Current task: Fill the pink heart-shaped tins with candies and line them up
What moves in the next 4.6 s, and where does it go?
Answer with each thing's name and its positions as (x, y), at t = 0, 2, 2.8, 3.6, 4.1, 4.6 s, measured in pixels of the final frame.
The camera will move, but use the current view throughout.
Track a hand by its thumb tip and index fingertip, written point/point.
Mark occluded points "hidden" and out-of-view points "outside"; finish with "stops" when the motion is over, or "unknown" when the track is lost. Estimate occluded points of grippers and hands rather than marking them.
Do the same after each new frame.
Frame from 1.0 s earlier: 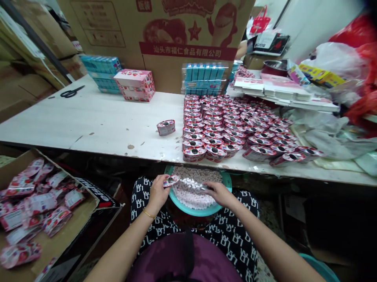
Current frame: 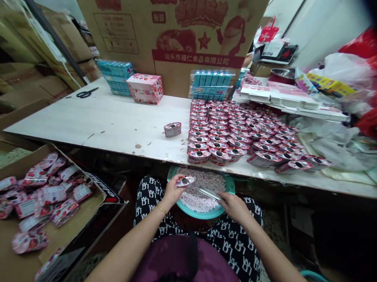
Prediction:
long metal scoop: (209, 194) (196, 188) (204, 191) (215, 187) (198, 186) (198, 187)
pink candy tin: (186, 182) (173, 133) stops
pink candy tin: hidden (72, 212) (187, 188) (187, 184) (176, 178) (186, 185)
left hand: (188, 187)/(185, 178) (67, 211)/(82, 205) (187, 184)/(188, 184) (181, 180)/(182, 179) (170, 176)/(172, 175) (183, 182)/(185, 181)
right hand: (219, 200)/(215, 194) (203, 198)/(200, 192) (216, 198)/(211, 192) (223, 191)/(220, 189) (206, 192)/(203, 187) (210, 192)/(209, 191)

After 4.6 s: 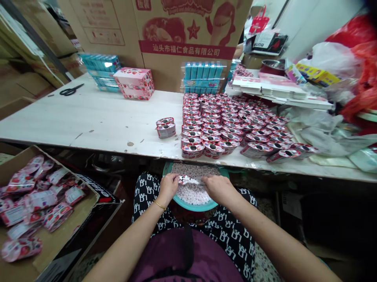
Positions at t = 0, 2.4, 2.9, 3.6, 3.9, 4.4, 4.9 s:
long metal scoop: (193, 181) (190, 183) (202, 181) (201, 180) (191, 186) (193, 176) (194, 178)
pink candy tin: (181, 180) (166, 135) stops
pink candy tin: hidden hidden (182, 181) (185, 180) (172, 175) (175, 177) (181, 180)
right hand: (205, 185)/(204, 184) (195, 190)/(193, 185) (213, 190)/(209, 184) (214, 184)/(210, 183) (198, 189)/(194, 186) (205, 184)/(200, 178) (205, 180)/(203, 181)

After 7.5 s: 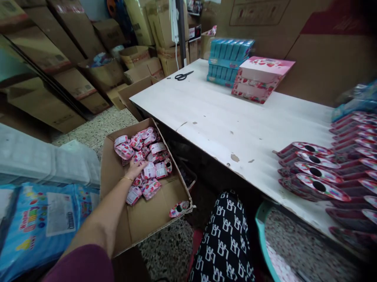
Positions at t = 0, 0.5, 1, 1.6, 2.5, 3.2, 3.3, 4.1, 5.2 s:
long metal scoop: hidden hidden (292, 254) outside (297, 257) outside outside outside hidden
pink candy tin: hidden hidden (213, 223) (312, 263) (286, 236) (307, 257) (307, 259) (297, 237) (313, 185)
left hand: (146, 164)/(144, 164) (162, 203)/(159, 188) (220, 237)/(207, 206) (312, 272)/(328, 266) (293, 250)/(296, 238) (305, 265)/(320, 257) (307, 269)/(323, 262) (305, 249)/(314, 238) (148, 204)/(140, 192)

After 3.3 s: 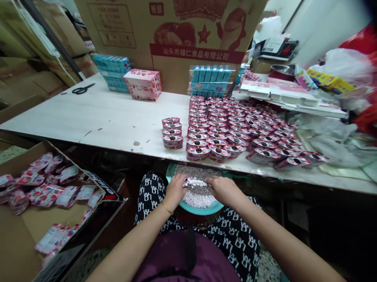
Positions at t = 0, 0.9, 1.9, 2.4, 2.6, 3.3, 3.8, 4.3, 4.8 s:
long metal scoop: (198, 183) (213, 185) hidden hidden hidden (204, 182) (199, 182) (190, 183) (195, 180)
pink candy tin: (187, 183) (170, 173) (173, 142) stops
pink candy tin: hidden hidden hidden (54, 231) (54, 208) (184, 181) (187, 184) (166, 179) (180, 182)
left hand: (185, 187)/(189, 179) (171, 176)/(172, 167) (64, 231)/(50, 226) (62, 227)/(51, 224) (60, 212)/(54, 208) (187, 187)/(186, 178) (188, 187)/(189, 179) (171, 182)/(166, 175) (181, 184)/(183, 176)
right hand: (210, 187)/(208, 186) (222, 191)/(219, 187) unknown

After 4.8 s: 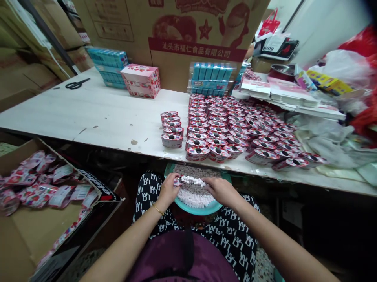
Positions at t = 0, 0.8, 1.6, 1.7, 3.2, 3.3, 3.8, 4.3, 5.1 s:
long metal scoop: (194, 181) (206, 179) (195, 191) (195, 191) (189, 185) (196, 180) stops
pink candy tin: (172, 140) (172, 140) (173, 134) (173, 129) stops
pink candy tin: (178, 182) (174, 171) (175, 142) (175, 138) stops
pink candy tin: hidden hidden hidden hidden (157, 183) (170, 179) (182, 181) (170, 178) (180, 180)
left hand: (179, 184)/(181, 177) (175, 176)/(173, 166) (170, 144)/(167, 139) (171, 142)/(169, 134) (150, 183)/(154, 179) (165, 178)/(169, 176) (177, 179)/(180, 179) (165, 178)/(168, 175) (175, 178)/(179, 176)
right hand: (205, 187)/(201, 182) (218, 186)/(214, 177) (206, 197)/(202, 191) (204, 197)/(200, 191) (194, 190)/(191, 183) (204, 189)/(199, 182) (204, 186)/(203, 186) unknown

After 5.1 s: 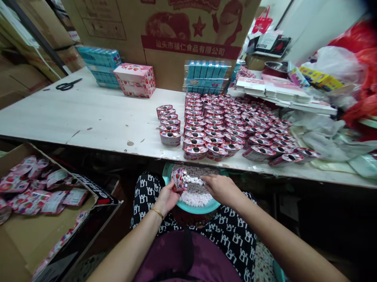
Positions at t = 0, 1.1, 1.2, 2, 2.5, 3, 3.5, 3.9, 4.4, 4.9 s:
long metal scoop: (195, 180) (206, 190) (205, 192) (208, 192) (188, 185) (203, 182) (199, 186) (202, 183) (190, 183) (195, 182)
pink candy tin: (179, 179) (165, 159) (167, 156) (168, 147) stops
pink candy tin: hidden hidden hidden hidden hidden (178, 181) (186, 185) (185, 182) (162, 179) (182, 183)
left hand: (174, 178)/(178, 176) (159, 157)/(162, 157) (160, 151)/(163, 152) (70, 225)/(65, 218) unknown
right hand: (206, 185)/(202, 180) (215, 195)/(210, 189) (214, 196)/(209, 191) (220, 194)/(214, 192) (187, 190)/(184, 184) (213, 193)/(209, 186) (212, 191)/(208, 189) (216, 188)/(211, 187) (189, 188)/(187, 181) (208, 188)/(202, 183)

